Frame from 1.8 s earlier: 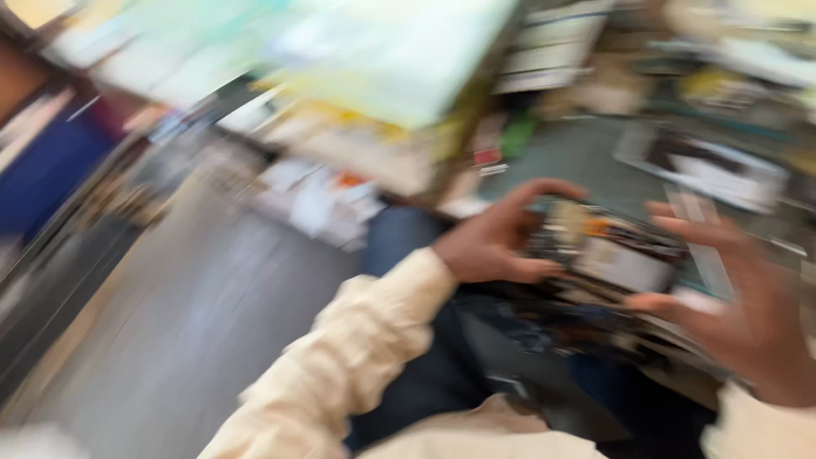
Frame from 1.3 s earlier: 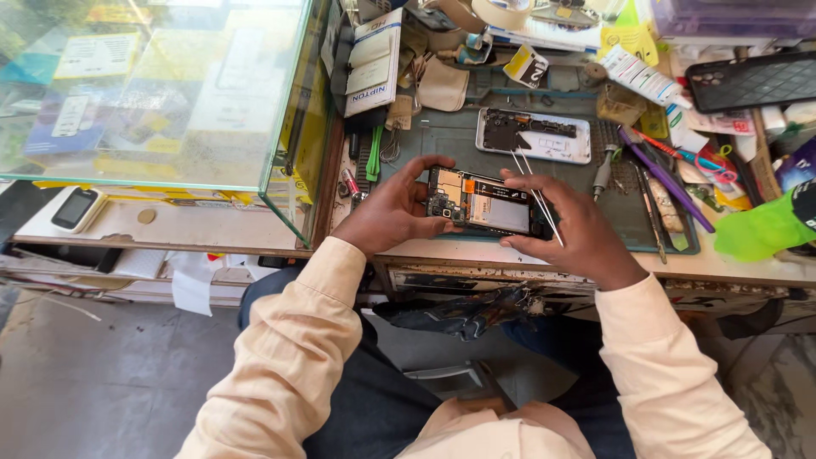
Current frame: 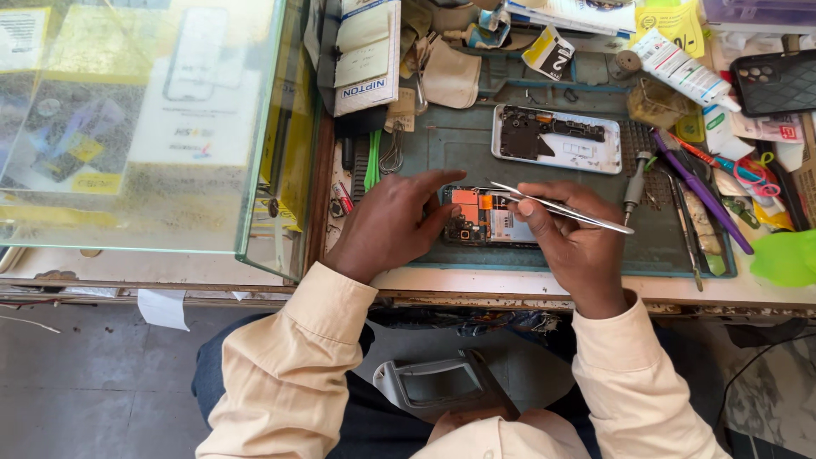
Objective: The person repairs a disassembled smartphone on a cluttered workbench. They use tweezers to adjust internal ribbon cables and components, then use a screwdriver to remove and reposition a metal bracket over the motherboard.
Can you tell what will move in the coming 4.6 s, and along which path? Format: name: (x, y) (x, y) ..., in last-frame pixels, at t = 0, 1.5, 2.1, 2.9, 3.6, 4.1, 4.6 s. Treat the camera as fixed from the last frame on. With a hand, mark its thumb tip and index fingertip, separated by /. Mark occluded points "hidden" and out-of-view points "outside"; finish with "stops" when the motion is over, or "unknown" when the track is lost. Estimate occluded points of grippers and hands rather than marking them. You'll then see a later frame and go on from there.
silver metal tweezers: (564, 210) (543, 166) (541, 162) (542, 170) (541, 172) (512, 166) (496, 153)
left hand: (453, 212)/(462, 176) (445, 197)/(443, 188) stops
right hand: (524, 208)/(524, 191) (504, 177)/(503, 178) (504, 175)/(503, 176) (500, 183)/(502, 184) (494, 189)/(497, 185) (472, 193)/(472, 187) (468, 193)/(466, 186)

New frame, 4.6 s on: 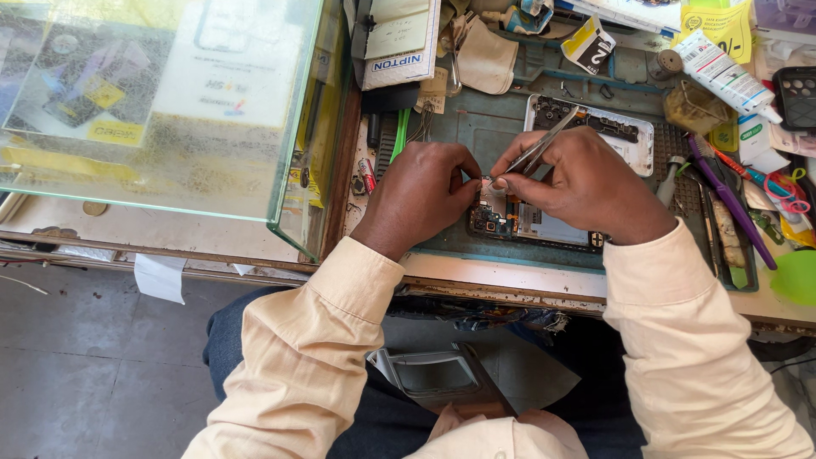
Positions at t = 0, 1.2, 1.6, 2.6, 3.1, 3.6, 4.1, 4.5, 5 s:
silver metal tweezers: (538, 145) (537, 139) (547, 150) (568, 148) (574, 155) (573, 161) (555, 154) (538, 147) (534, 143)
right hand: (504, 184)/(500, 176) (498, 181)/(496, 173) (510, 180)/(503, 173) (517, 170)/(513, 162) (532, 180)/(541, 158) (531, 189)/(537, 173) (513, 187)/(513, 179) (503, 180)/(503, 167) (499, 180)/(500, 168)

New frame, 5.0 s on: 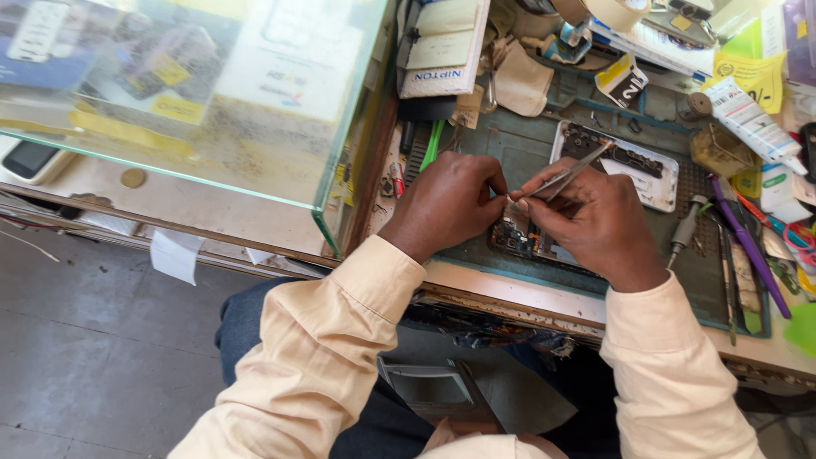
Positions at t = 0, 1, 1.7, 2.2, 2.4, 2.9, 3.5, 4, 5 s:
silver metal tweezers: (566, 172) (579, 175) (615, 189) (594, 185) (591, 189) (584, 192) stops
right hand: (528, 204)/(530, 192) (532, 207)/(532, 194) (546, 201)/(548, 190) (546, 201)/(545, 187) (542, 205)/(542, 192) (537, 207)/(537, 196) (532, 210)/(537, 199) (533, 209)/(533, 196) (534, 204)/(535, 195)

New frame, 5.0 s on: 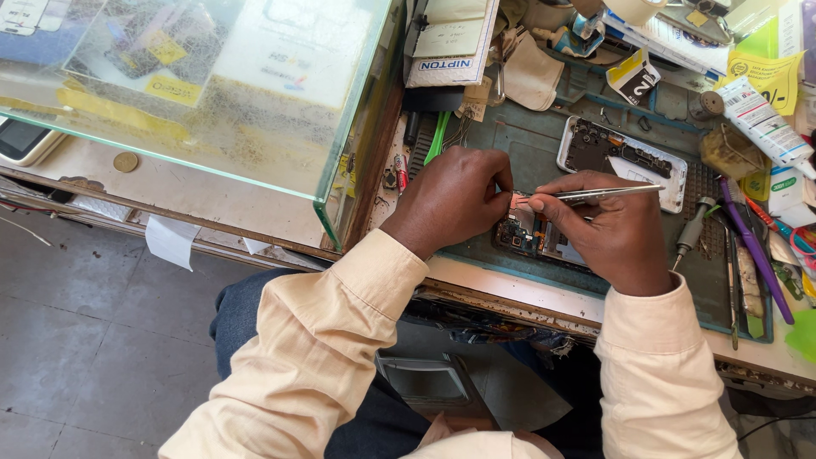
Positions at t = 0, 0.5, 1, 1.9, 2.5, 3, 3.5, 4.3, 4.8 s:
silver metal tweezers: (594, 194) (594, 188) (596, 180) (594, 184) (588, 181) (572, 193) (572, 195) (631, 193) (682, 243)
right hand: (542, 201)/(543, 192) (539, 197)/(539, 192) (535, 197)/(540, 193) (537, 190)/(542, 190) (530, 190)/(536, 189) (517, 196)/(531, 193) (517, 199)/(531, 195) (552, 188)/(566, 185) (623, 214)/(630, 206)

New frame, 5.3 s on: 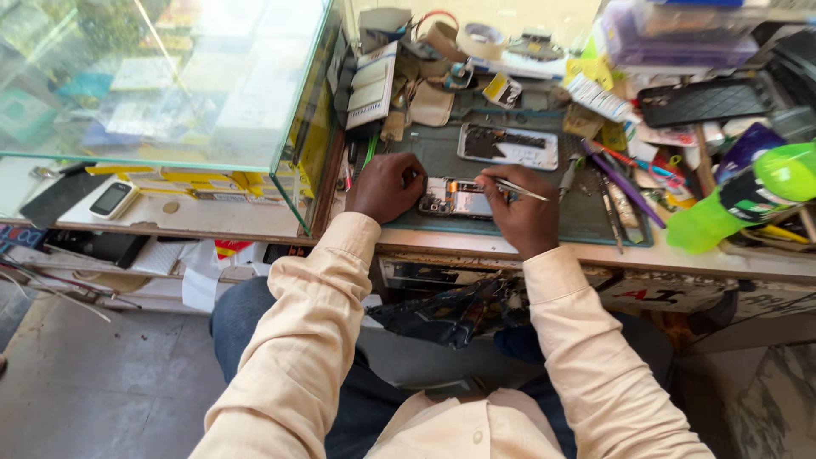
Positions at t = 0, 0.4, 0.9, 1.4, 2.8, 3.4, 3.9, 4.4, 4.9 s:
silver metal tweezers: (518, 189) (515, 195) (520, 201) (525, 200) (548, 209) (601, 201) (568, 213) stops
left hand: (420, 177)/(421, 175) (420, 184)/(421, 182) (419, 192)/(418, 190) (420, 194)/(420, 189) (420, 194)/(421, 186) (431, 204)/(422, 188) (441, 234)/(432, 179) stops
right hand: (478, 180)/(487, 174) (480, 186)/(488, 180) (479, 194)/(486, 187) (482, 193)/(488, 186) (520, 176)/(520, 168) (581, 182)/(580, 165) (543, 191)/(539, 189) (543, 199)/(538, 194) (540, 203)/(538, 196)

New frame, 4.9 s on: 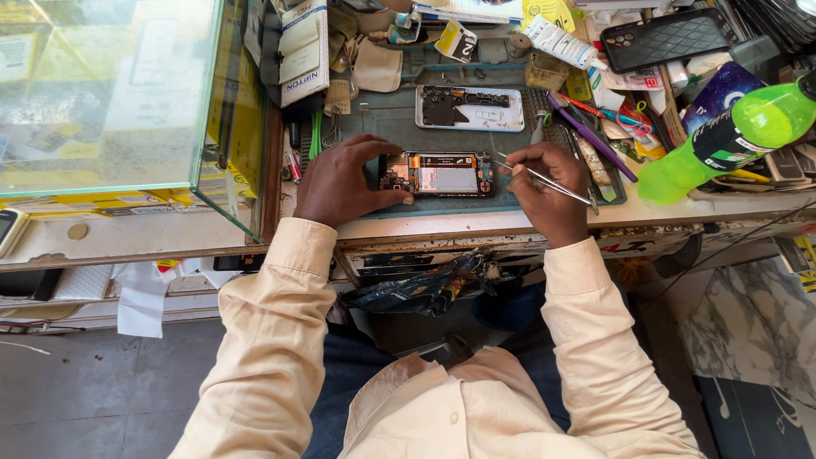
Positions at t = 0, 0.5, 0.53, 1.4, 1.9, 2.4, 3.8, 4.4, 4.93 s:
silver metal tweezers: (546, 180) (539, 183) (538, 183) (539, 179) (544, 166) (536, 177) hidden hidden (527, 191)
right hand: (515, 167)/(512, 160) (501, 175)/(500, 170) (500, 175)/(500, 170) (499, 172)/(499, 169) (513, 162)/(515, 147) (505, 168)/(505, 162) (512, 153)/(528, 158) (449, 164)/(470, 116) (448, 170)/(463, 127)

